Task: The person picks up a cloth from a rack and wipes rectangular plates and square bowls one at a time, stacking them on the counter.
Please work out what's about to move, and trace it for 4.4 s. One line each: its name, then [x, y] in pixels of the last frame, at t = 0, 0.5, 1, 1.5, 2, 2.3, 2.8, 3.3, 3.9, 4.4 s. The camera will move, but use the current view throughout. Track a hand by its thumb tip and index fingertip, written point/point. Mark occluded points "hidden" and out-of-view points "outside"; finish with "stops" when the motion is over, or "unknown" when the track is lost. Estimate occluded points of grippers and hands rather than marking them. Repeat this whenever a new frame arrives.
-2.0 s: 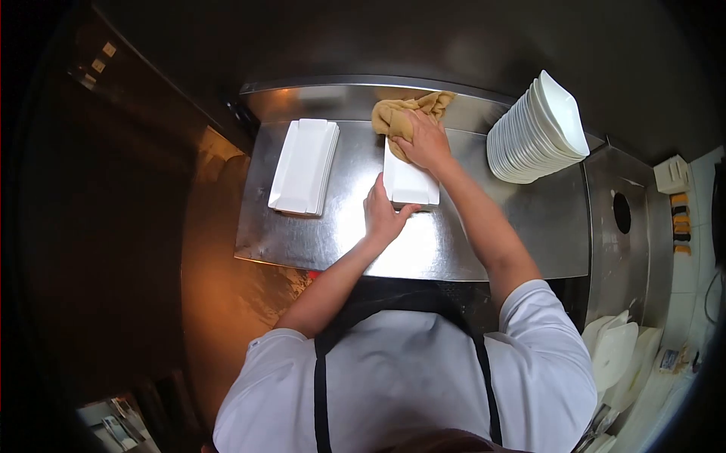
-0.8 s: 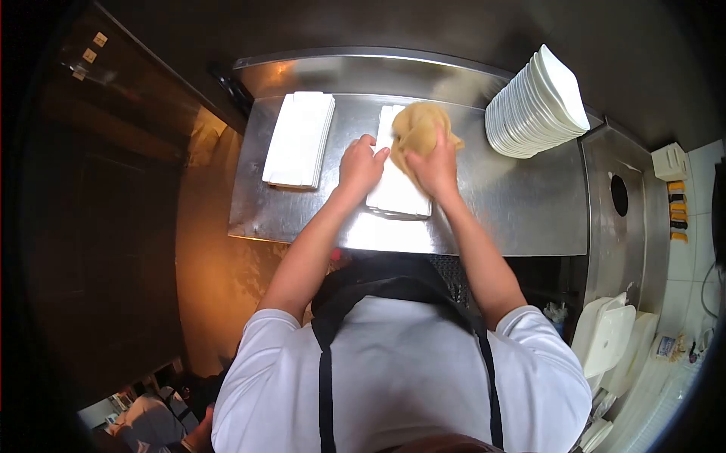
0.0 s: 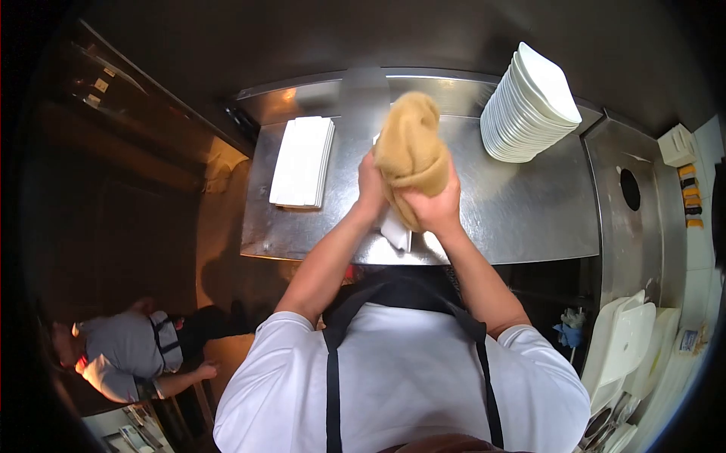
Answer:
tan cloth: [411, 153] [345, 139] [339, 226] [443, 171] [410, 95] [381, 146] [388, 150] [400, 202] [421, 175] [491, 159]
white rectangular plate: [394, 195] [352, 199] [287, 153] [295, 163] stops
white rectangular plate: hidden [396, 180] [396, 180] [396, 180] [396, 180] [396, 180] [396, 180] [396, 180] [408, 165] [413, 172]
left hand: [397, 148]/[399, 147] [349, 156]/[378, 159] [267, 131]/[281, 140] [276, 138]/[270, 147] [312, 139]/[285, 128] [412, 231]/[366, 194] [403, 229]/[371, 196] [390, 224]/[381, 203] [405, 162]/[388, 151] [378, 159]/[416, 156]
right hand: [399, 180]/[423, 136] [334, 195]/[342, 138] [349, 226]/[350, 197] [449, 175]/[455, 152] [404, 89]/[413, 75] [381, 173]/[385, 142] [392, 166]/[395, 134] [423, 227]/[419, 194] [434, 170]/[443, 153] [541, 151]/[520, 127]

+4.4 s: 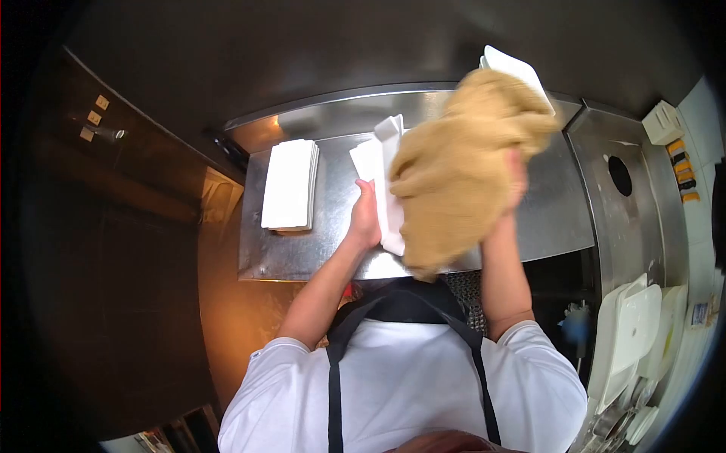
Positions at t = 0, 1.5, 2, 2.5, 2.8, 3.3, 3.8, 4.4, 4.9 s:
tan cloth: [465, 164] [460, 191] [461, 219] [441, 216] [354, 184] [359, 184] [380, 117] [374, 147] [363, 191]
white rectangular plate: [392, 186] [277, 179] [285, 185] stops
white rectangular plate: [370, 170] [370, 170] [370, 170] [370, 170] [370, 170] [370, 170] [370, 170] [372, 195] [369, 184]
left hand: [358, 177]/[395, 171] [255, 170]/[255, 180] [262, 177]/[261, 184] [269, 177]/[261, 167] [385, 226]/[375, 183] [359, 203]/[366, 175] [417, 228]/[370, 190] [378, 244]/[370, 210] [392, 230]/[344, 200]
right hand: [513, 150]/[491, 130] [489, 211]/[472, 185] [502, 228]/[479, 203] [506, 203]/[466, 172] [417, 189]/[374, 164] [438, 179]/[386, 164] [375, 140]/[383, 105] [362, 163]/[374, 138] [352, 212]/[358, 189]

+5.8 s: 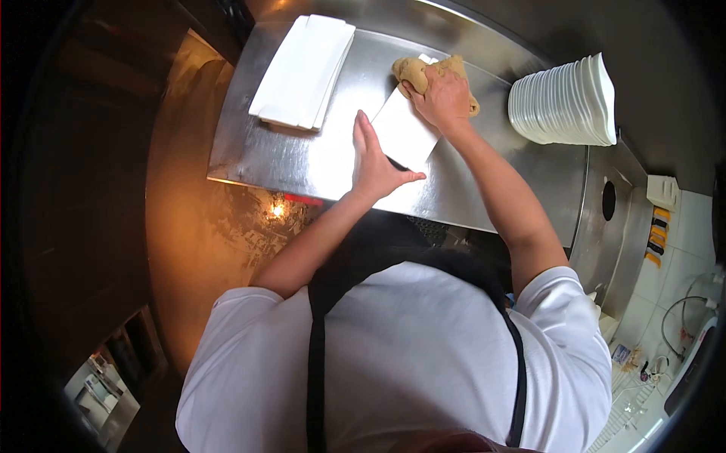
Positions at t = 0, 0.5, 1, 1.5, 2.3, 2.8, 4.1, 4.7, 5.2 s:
tan cloth: [431, 79] [387, 128] [416, 66] [488, 126] [516, 141] [489, 112] [476, 154] [419, 106] [429, 51]
white rectangular plate: [412, 118] [412, 118] [417, 106] [429, 105] [435, 119] [386, 126] [303, 67] stops
left hand: [420, 175]/[359, 112] [418, 169]/[358, 113] [410, 154]/[381, 117] [411, 121]/[390, 99] [457, 88]/[458, 99] [403, 90]/[418, 115] [282, 44]/[268, 43] [417, 165]/[417, 151] [417, 153]/[418, 145]
right hand: [411, 82]/[428, 75] [373, 142]/[389, 123] [394, 63]/[418, 64] [491, 121]/[484, 115] [485, 160]/[547, 134] [445, 164]/[523, 97] [503, 144]/[481, 125] [405, 117]/[418, 97] [414, 53]/[428, 38]

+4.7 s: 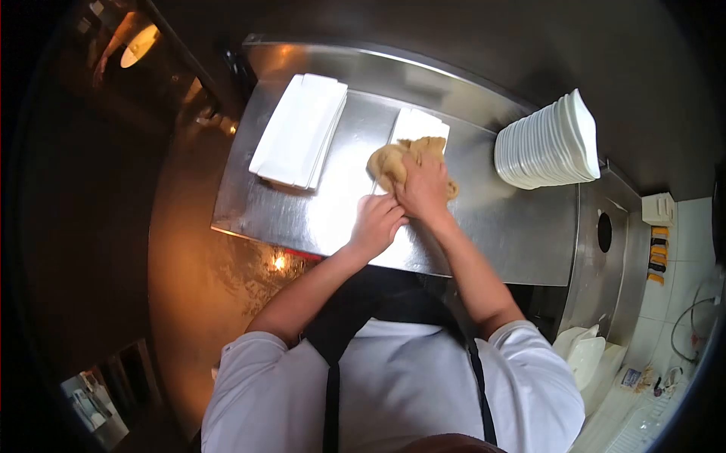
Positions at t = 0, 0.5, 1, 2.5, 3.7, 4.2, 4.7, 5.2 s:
tan cloth: [406, 165] [415, 111] [400, 179] [461, 182] [489, 173] [466, 182] [411, 222] [456, 194]
white rectangular plate: [411, 159] [411, 159] [411, 159] [413, 160] [422, 172] [402, 171] [323, 125] [294, 127]
left hand: [406, 221]/[405, 209] [406, 211]/[406, 203] [397, 199]/[360, 161] [399, 180]/[386, 164] [436, 128]/[448, 141] [415, 141]/[429, 146] [327, 91]/[336, 105] [290, 88]/[273, 102]
right hand: [393, 176]/[405, 157] [402, 113]/[414, 97] [383, 188]/[396, 176] [471, 171]/[460, 165] [482, 192]/[503, 160] [455, 211]/[481, 166] [419, 225]/[413, 203] [462, 195]/[450, 180]

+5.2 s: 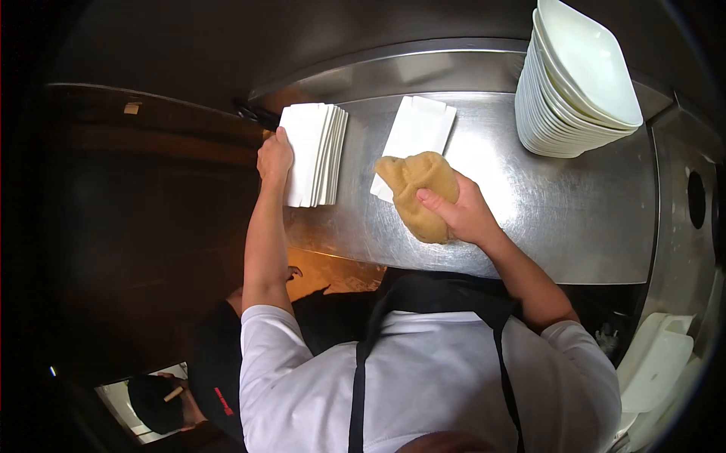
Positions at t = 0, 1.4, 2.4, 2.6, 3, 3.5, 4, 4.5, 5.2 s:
tan cloth: [422, 193] [399, 186] [452, 169] [454, 164] [371, 130] [297, 129] [341, 218] [399, 193] [421, 129]
white rectangular plate: [413, 147] [413, 147] [434, 161] [432, 162] [397, 182] [326, 190] [293, 148] [303, 153] [299, 152]
left hand: [281, 128]/[281, 140] [418, 211]/[368, 182] [408, 144]/[398, 151] [413, 141]/[403, 148] [405, 133]/[435, 147] [333, 158]/[367, 167] [270, 131]/[275, 142] [279, 142]/[276, 146] [407, 234]/[406, 224]
right hand: [421, 195]/[420, 177] [380, 204]/[392, 187] [435, 169]/[463, 148] [444, 167]/[464, 148] [355, 154]/[388, 88] [287, 139]/[303, 110] [337, 217]/[347, 201] [397, 185]/[404, 172] [404, 143]/[413, 119]

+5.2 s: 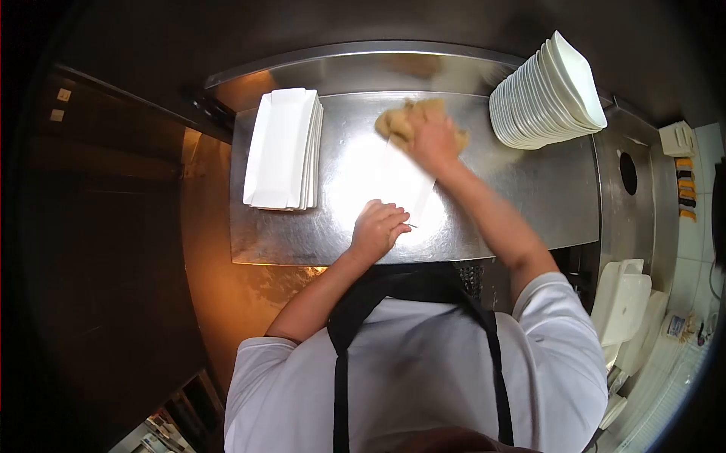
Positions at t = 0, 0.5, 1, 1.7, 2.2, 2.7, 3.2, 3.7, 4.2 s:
tan cloth: [415, 125] [390, 191] [450, 178] [397, 182] [398, 160] [412, 212] [453, 231] [574, 49] [600, 73]
white rectangular plate: [406, 170] [406, 170] [419, 173] [383, 148] [362, 162] [270, 142] [279, 145] stops
left hand: [407, 228]/[406, 218] [402, 219]/[374, 198] [404, 158]/[387, 158] [398, 157]/[418, 169] [353, 125]/[376, 132] [242, 127]/[238, 135] [256, 138]/[244, 148] [584, 150]/[567, 64] [602, 137]/[571, 58]
right hand: [397, 138]/[408, 115] [383, 192]/[388, 183] [439, 172]/[457, 166] [395, 213]/[407, 172] [387, 158]/[384, 142] [424, 202]/[414, 189] [473, 225]/[468, 212] [577, 53]/[590, 51] [622, 56]/[593, 44]

